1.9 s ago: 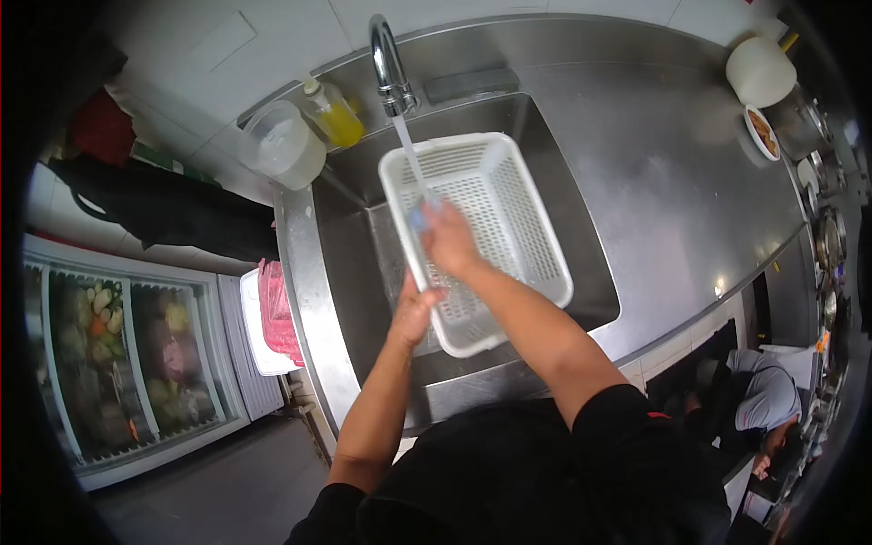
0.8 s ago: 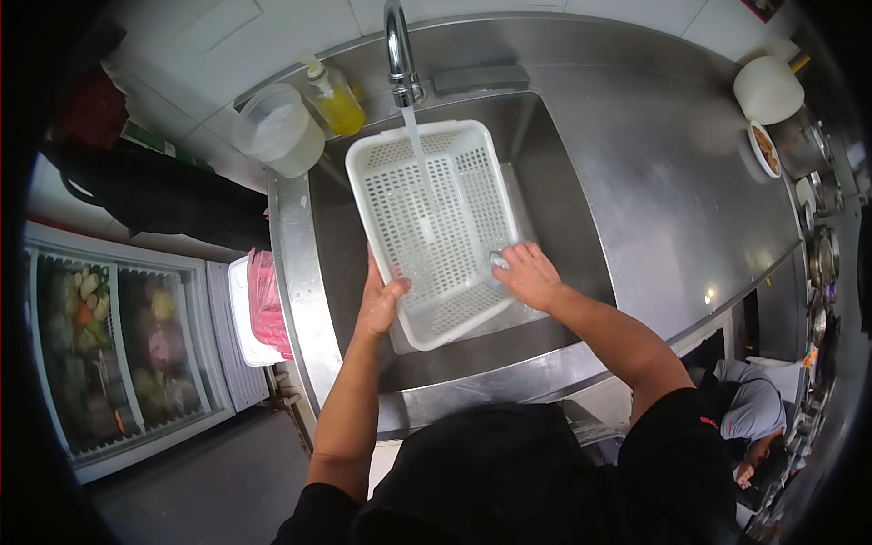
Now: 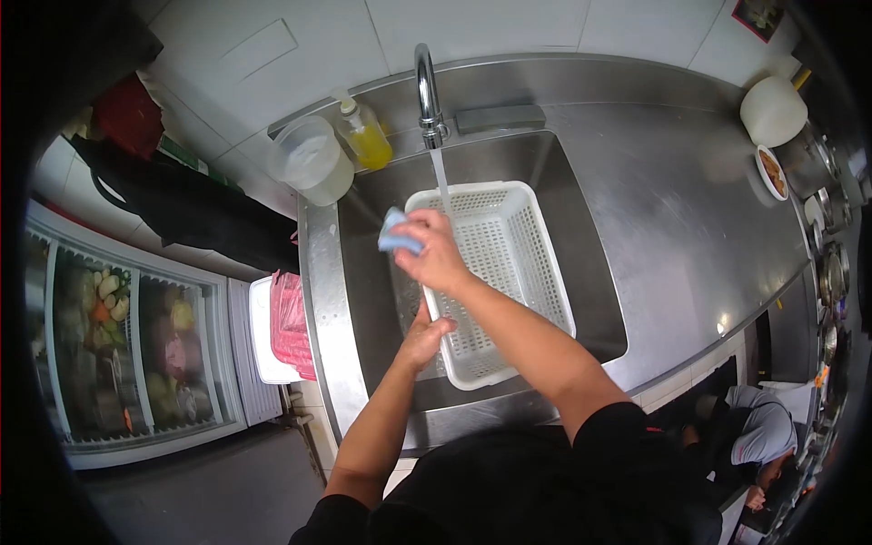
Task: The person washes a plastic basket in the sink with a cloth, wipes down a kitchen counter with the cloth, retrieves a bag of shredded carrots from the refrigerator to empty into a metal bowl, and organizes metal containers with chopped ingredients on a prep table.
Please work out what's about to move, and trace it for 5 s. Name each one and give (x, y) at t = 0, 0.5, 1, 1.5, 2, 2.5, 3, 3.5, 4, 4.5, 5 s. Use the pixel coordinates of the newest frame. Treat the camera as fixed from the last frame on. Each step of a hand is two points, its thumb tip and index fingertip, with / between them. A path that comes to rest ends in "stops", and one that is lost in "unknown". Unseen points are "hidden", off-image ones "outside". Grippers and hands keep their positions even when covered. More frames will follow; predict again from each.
white perforated plastic basket: (493, 277) (466, 267) (452, 261) (464, 280) (455, 218) (486, 198) (446, 277) (446, 314) (442, 316) (437, 243) (482, 222)
blue sponge: (396, 233) (393, 275) (483, 346) (300, 156) stops
left hand: (451, 326)/(436, 290) (392, 296)/(418, 289) (422, 294)/(411, 280) (421, 302)/(422, 295) (460, 189)/(469, 163) (416, 194)/(410, 186) (395, 287)/(387, 276) (408, 312)/(399, 300) (406, 314)/(398, 292) (423, 215)/(428, 195) (437, 192)/(428, 190)
right hand: (406, 242)/(402, 224) (399, 284)/(393, 263) (493, 353)/(478, 339) (292, 195)/(306, 144) (501, 176)/(492, 159) (552, 164)/(539, 142) (418, 139)/(409, 142) (350, 183)/(348, 191) (381, 206)/(394, 208) (423, 222)/(434, 187) (544, 178)/(557, 181)

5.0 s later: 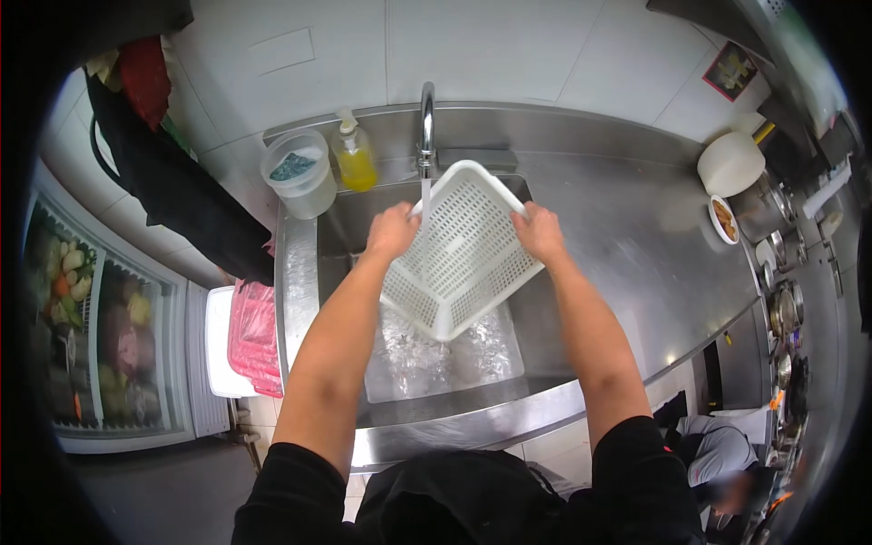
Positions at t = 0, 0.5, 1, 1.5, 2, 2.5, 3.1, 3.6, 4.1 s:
white perforated plastic basket: (456, 249) (481, 257) (568, 212) (581, 201) stops
curved chrome faucet: (428, 125) (428, 125) (428, 125) (400, 109) (366, 135) (366, 135) (366, 135) (366, 135) hidden
left hand: (418, 219)/(409, 216) (398, 242)/(393, 251) (420, 195)/(425, 202) (408, 134)/(393, 142) (387, 315)/(380, 320) (391, 376)/(390, 381) (399, 350)/(397, 352) (437, 319)/(431, 316) (419, 363)/(417, 362)
right hand: (515, 215)/(526, 219) (560, 227)/(570, 229) (633, 244)/(626, 254) (566, 324)/(603, 300) (564, 329)/(596, 298) unknown

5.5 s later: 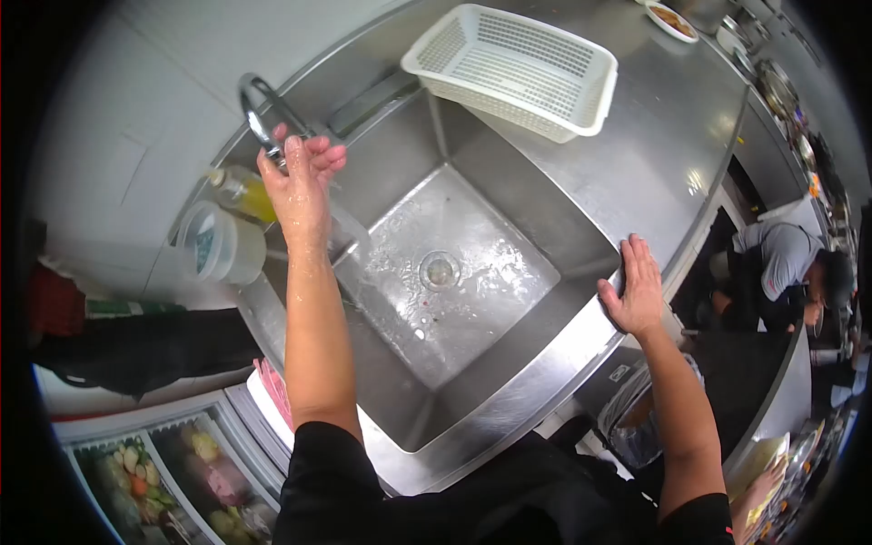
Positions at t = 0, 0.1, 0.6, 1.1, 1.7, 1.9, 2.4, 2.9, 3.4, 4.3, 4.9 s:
white perforated plastic basket: (510, 71) (510, 71) (510, 71) (510, 71) (521, 87) (523, 137) (262, 334) (203, 383) (267, 482) outside outside
curved chrome faucet: (255, 109) (263, 112) (276, 101) (276, 101) (276, 101) (276, 101) (276, 101) (276, 101) (276, 101) hidden hidden
left hand: (288, 137)/(299, 132) (309, 135)/(318, 132) (325, 180)/(311, 151) (455, 167)/(418, 155) (503, 132)/(510, 138) (466, 225)/(469, 203) (229, 418)/(223, 401) (209, 440)/(191, 415) (261, 487)/(234, 480) outside outside
right hand: (606, 284)/(628, 242) (605, 284)/(629, 242) (604, 283)/(628, 241) (606, 283)/(631, 245) (593, 319)/(625, 286) (585, 348)/(612, 318) (536, 478)/(567, 452) (480, 515)/(498, 503) outside outside outside

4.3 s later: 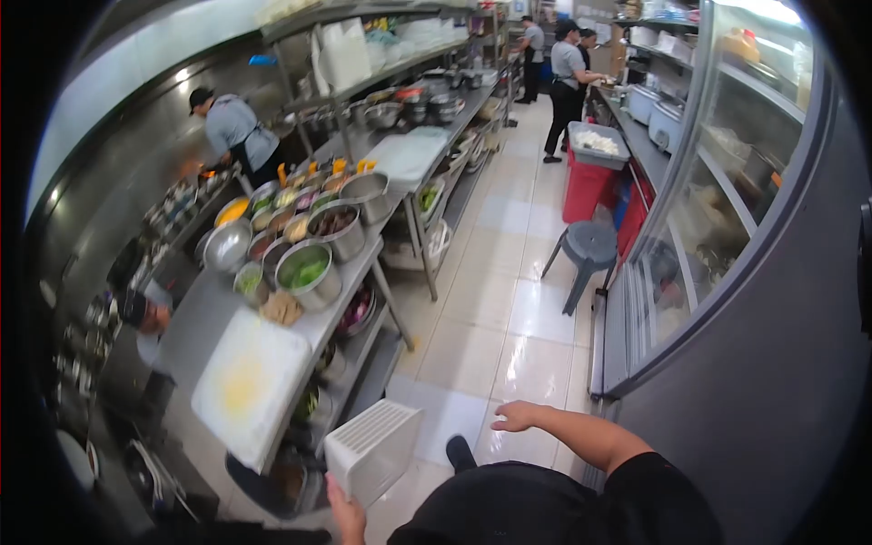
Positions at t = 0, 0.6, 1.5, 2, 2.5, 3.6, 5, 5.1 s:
white perforated plastic basket: (372, 450) (549, 251) (486, 216) (440, 225) (430, 219) stops
green cleaning cloth: (428, 132) (428, 132) (428, 132) (428, 132) (428, 132) (428, 132) (472, 98) (466, 95)
left hand: (350, 494)/(327, 474) (522, 254)/(521, 256) (488, 215)/(489, 220) (449, 214)/(449, 219) (479, 227)/(475, 234) (470, 148)/(463, 154) (481, 97)/(471, 94) (476, 94)/(465, 93)
right hand: (490, 429)/(497, 414) (573, 282)/(572, 285) (549, 208)/(549, 215) (557, 240)/(562, 248) (555, 225)/(560, 232) (482, 137)/(479, 139) (533, 132)/(537, 137) (540, 134)/(544, 139)

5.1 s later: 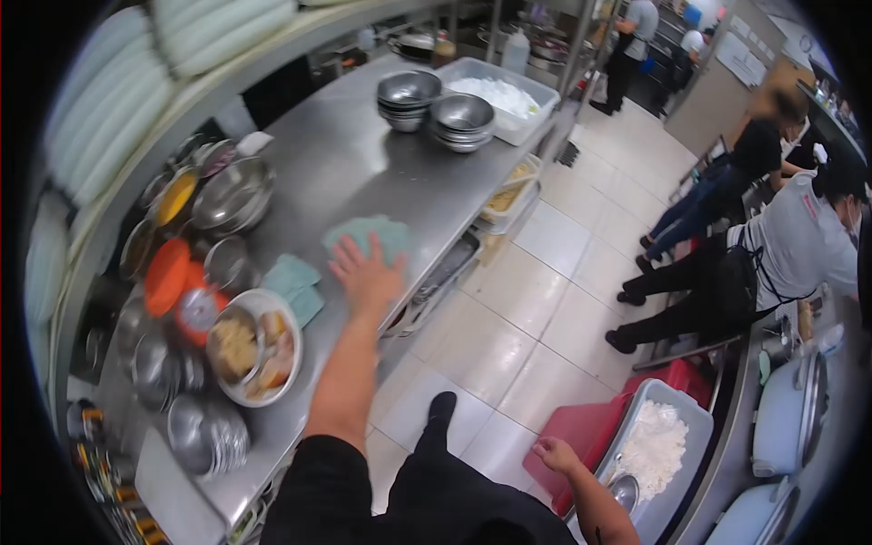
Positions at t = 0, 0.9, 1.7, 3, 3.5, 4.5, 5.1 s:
green cleaning cloth: (368, 243) (424, 257) (318, 443) (399, 339) (369, 407) (379, 369) (346, 396)
left hand: (400, 258)/(367, 236) (424, 286)/(430, 259) (323, 437)/(321, 437) (405, 356)/(407, 345) (364, 423)/(367, 414) (395, 378)/(390, 366) (365, 402)/(355, 391)
right hand: (533, 449)/(542, 443) (535, 411)/(542, 405) (505, 444)/(510, 444) (515, 406)/(521, 404) (521, 412)/(524, 412) (515, 408)/(517, 408) (528, 422)/(530, 422)

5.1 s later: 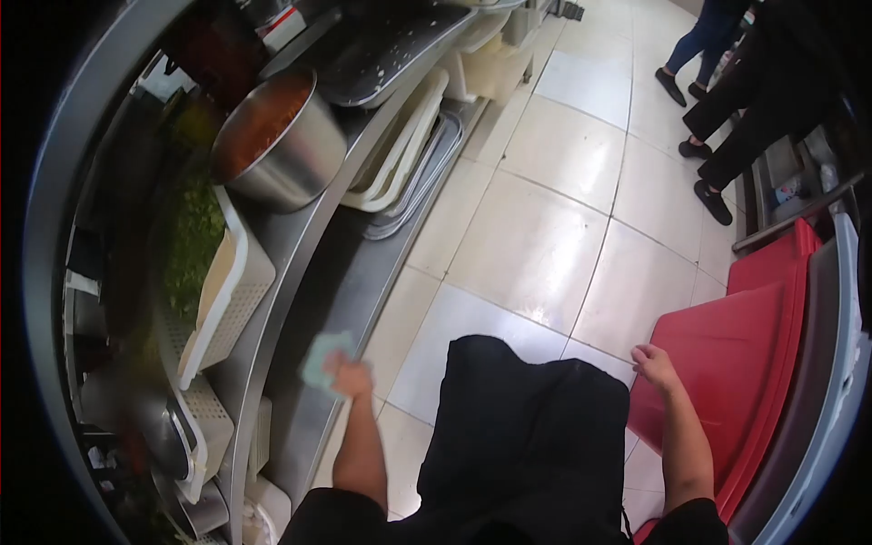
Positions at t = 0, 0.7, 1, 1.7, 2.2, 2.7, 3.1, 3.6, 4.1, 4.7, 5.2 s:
green cleaning cloth: (328, 360) (819, 292) hidden hidden hidden hidden hidden hidden hidden hidden hidden
metal pot of shredded carrots: (279, 140) (279, 140) (279, 140) (279, 140) (291, 141) (305, 142) hidden hidden hidden hidden hidden
left hand: (355, 364)/(337, 350) (692, 348)/(686, 298) unknown
right hand: (634, 350)/(634, 349) (690, 287)/(647, 295) (514, 525)/(467, 509) unknown

